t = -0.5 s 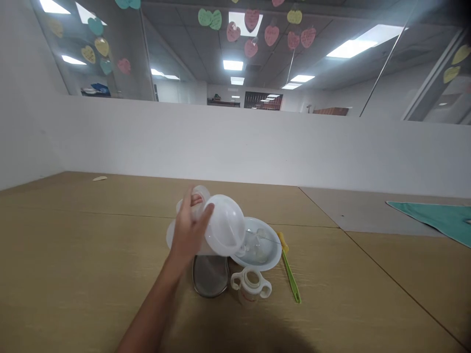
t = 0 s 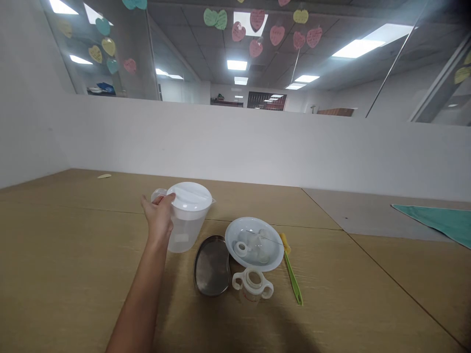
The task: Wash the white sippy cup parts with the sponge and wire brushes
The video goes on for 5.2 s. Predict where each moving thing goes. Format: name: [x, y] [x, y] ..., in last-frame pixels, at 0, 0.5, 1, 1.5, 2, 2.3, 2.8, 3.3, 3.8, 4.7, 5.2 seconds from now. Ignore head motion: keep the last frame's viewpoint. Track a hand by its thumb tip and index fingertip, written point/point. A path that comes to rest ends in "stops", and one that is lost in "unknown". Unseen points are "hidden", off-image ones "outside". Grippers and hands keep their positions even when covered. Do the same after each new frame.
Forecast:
yellow sponge brush with green handle: [290, 268] [290, 268] [290, 268] [291, 265] [305, 255] [311, 234] [272, 220] [271, 217] [272, 220] [277, 227] [281, 233]
clear straw with white weight: hidden hidden hidden hidden [257, 222] [251, 210] [242, 213] [239, 196] [242, 213] [216, 244] [224, 242]
left hand: [173, 193]/[143, 194] [165, 194]/[150, 190] [215, 203]/[213, 192] [259, 249]/[258, 243] [255, 236]/[258, 234] [256, 224]/[254, 222] [243, 211]/[242, 204] [239, 207]/[236, 200] [238, 207]/[233, 200] [214, 237]/[218, 235] [221, 245]/[222, 243]

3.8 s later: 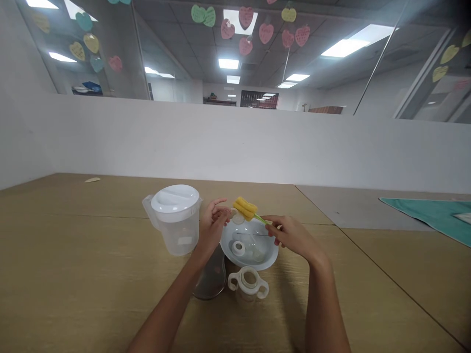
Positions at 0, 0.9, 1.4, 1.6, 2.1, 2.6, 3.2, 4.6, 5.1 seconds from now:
yellow sponge brush with green handle: [263, 221] [270, 227] [274, 233] [276, 232] [274, 234] [255, 226] [253, 219] [265, 228] [281, 235]
clear straw with white weight: [235, 215] [209, 246] [217, 243] [213, 247] [200, 257] stops
clear dome cap: [258, 244] [258, 244] [258, 244] [254, 242] [243, 236] [226, 209] [217, 213] [216, 239] [215, 245]
left hand: [230, 209]/[226, 201] [208, 239]/[213, 237] [215, 247]/[217, 245] [243, 247]/[243, 244] [248, 237]/[248, 234] [235, 214]/[224, 197] [232, 220]/[212, 186] [215, 253]/[226, 223] [231, 241]/[243, 237]
right hand: [269, 228]/[258, 221] [276, 235]/[265, 229] [284, 241]/[276, 237] [287, 240]/[276, 232] [282, 240]/[275, 235] [262, 232]/[254, 228] [269, 227]/[258, 223] [278, 234]/[266, 229] [294, 235]/[281, 224]

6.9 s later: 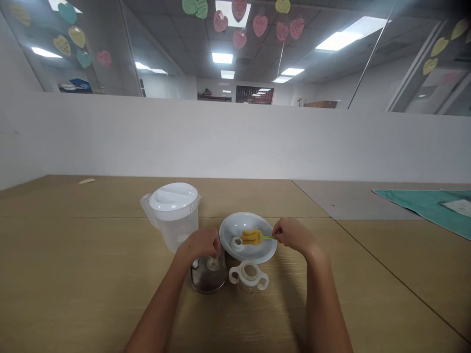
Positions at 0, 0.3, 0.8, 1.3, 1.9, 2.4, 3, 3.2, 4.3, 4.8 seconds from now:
yellow sponge brush with green handle: [267, 237] [263, 238] [256, 243] [264, 233] [256, 239] [263, 224] [263, 224] [257, 234] [281, 230] [283, 224]
white screw ring collar: [237, 243] [237, 243] [237, 243] [238, 235] [232, 229] [236, 217] [240, 219] [233, 234] hidden [209, 274]
left hand: [215, 257]/[217, 257] [211, 265]/[212, 261] [236, 243]/[233, 243] [234, 244]/[240, 242] [238, 238]/[236, 228] [238, 226]/[238, 208] [240, 232]/[241, 207] [237, 240]/[239, 224] unknown
right hand: [281, 236]/[274, 243] [275, 236]/[268, 240] [270, 241]/[265, 247] [273, 231]/[267, 233] [270, 240]/[264, 245] [277, 228]/[270, 228] [273, 228]/[265, 228] [271, 234]/[263, 233] [294, 234]/[286, 226] [293, 232]/[286, 222]

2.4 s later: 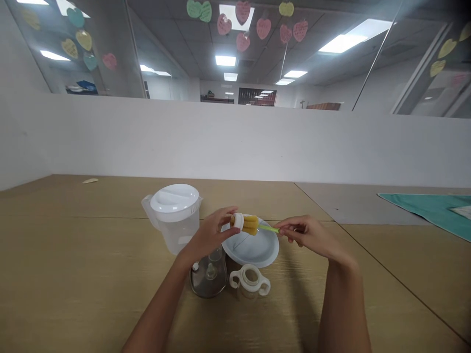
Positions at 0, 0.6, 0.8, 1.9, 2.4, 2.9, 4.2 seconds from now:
yellow sponge brush with green handle: [265, 227] [265, 228] [259, 237] [284, 233] [286, 227] [297, 201] [305, 226]
white screw ring collar: [238, 222] [243, 224] [234, 239] hidden [210, 279] stops
sippy cup body with white handles: [249, 280] [249, 280] [249, 280] [249, 280] [253, 283] [252, 252] [217, 215]
left hand: [240, 229]/[240, 211] [242, 236]/[242, 209] [238, 243]/[241, 227] unknown
right hand: [279, 231]/[272, 231] [275, 232]/[268, 231] [273, 237]/[265, 236] [297, 238]/[289, 230] [296, 236]/[289, 225] [307, 218]/[303, 208] [320, 235]/[311, 228]

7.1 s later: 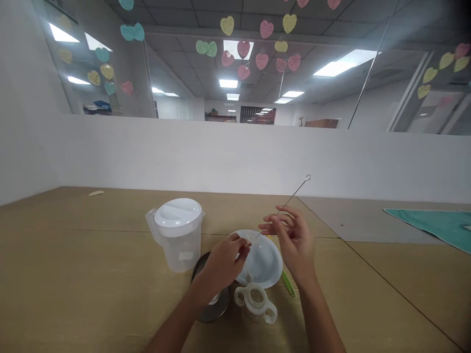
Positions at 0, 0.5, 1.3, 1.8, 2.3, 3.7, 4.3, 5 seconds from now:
thin wire straw brush: [286, 203] [286, 207] [278, 211] [269, 217] [289, 215] [287, 223] [301, 233] hidden
clear straw with white weight: [248, 249] [246, 234] [243, 235] [242, 236] [245, 233] [246, 237] [250, 239] [245, 242]
left hand: [246, 247]/[250, 252] [245, 240]/[248, 246] [243, 241]/[246, 245] [243, 239]/[248, 243] [244, 239]/[248, 244] [244, 242]/[248, 247] [248, 245]/[254, 245] [246, 245]/[251, 250]
right hand: [274, 218]/[275, 208] [271, 220]/[274, 214] [263, 222]/[266, 220] [256, 228]/[255, 228] [271, 221]/[272, 222] [269, 228]/[266, 229] [267, 237]/[267, 236] [252, 241]/[248, 245]

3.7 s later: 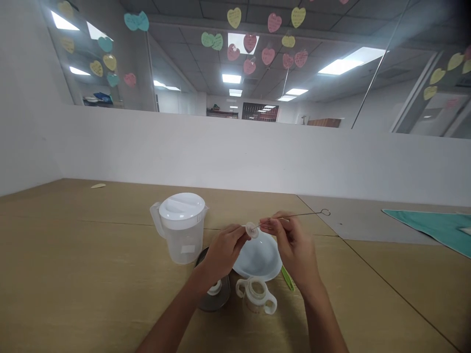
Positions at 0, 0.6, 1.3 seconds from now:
thin wire straw brush: [296, 216] [308, 225] hidden
right hand: [274, 222]/[270, 223] [271, 230]/[271, 230] [255, 234]/[250, 239]

